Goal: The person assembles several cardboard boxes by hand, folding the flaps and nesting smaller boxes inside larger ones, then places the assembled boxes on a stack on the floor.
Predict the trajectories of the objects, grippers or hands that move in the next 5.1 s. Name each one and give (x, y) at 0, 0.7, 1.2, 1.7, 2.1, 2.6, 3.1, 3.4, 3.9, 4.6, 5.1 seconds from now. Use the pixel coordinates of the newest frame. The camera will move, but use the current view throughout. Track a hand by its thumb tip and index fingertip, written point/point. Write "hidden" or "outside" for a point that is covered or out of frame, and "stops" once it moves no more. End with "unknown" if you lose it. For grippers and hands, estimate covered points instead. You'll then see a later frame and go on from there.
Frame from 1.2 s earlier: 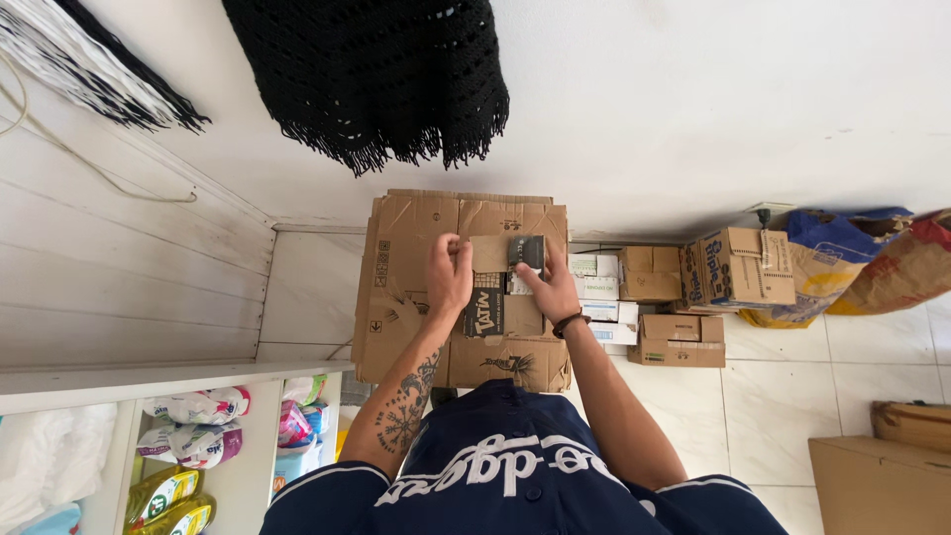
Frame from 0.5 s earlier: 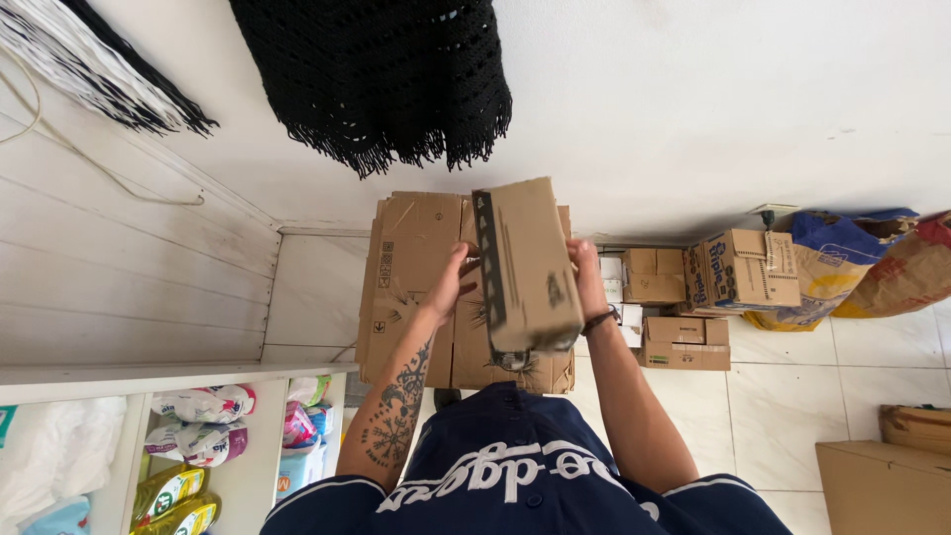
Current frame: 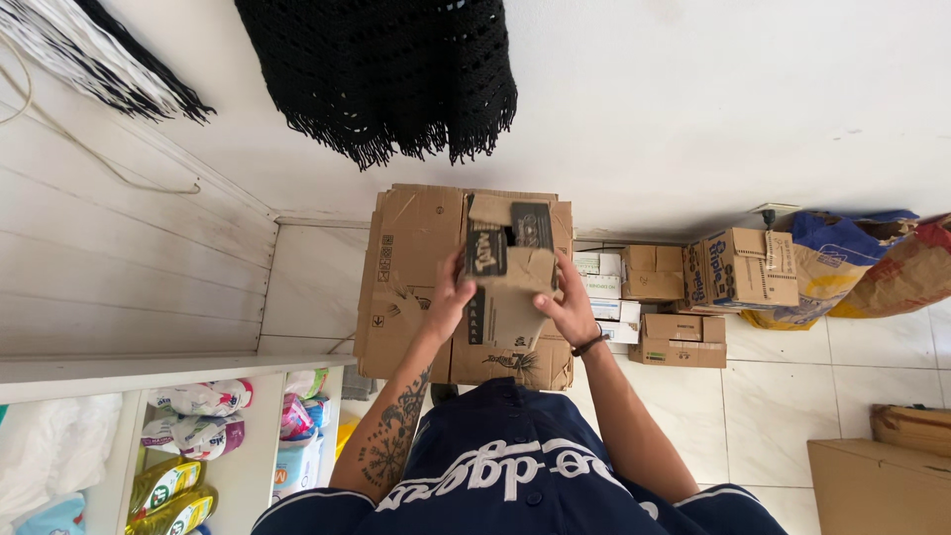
small brown cardboard box with black printed flaps: (510, 267) (497, 298) (563, 346) (724, 431) (790, 472) (865, 416) (935, 332) (849, 348) (726, 354) (698, 342) (704, 341)
left hand: (485, 280)/(471, 244) (445, 285)/(466, 287) (478, 295)/(519, 303) (639, 337)/(668, 356) (708, 384)/(727, 404) (811, 348)/(802, 356) (896, 284)/(855, 283) (788, 332)/(761, 330) (710, 342)/(676, 334) (685, 333)/(653, 320) (690, 336)/(658, 319)
right hand: (527, 298)/(547, 246) (542, 315)/(537, 283) (570, 372)/(639, 307) (812, 492)/(830, 487) outside/(876, 530) outside outside (928, 362)/(915, 340) (757, 356)/(760, 358) (725, 348)/(729, 344) (728, 344)/(736, 342)

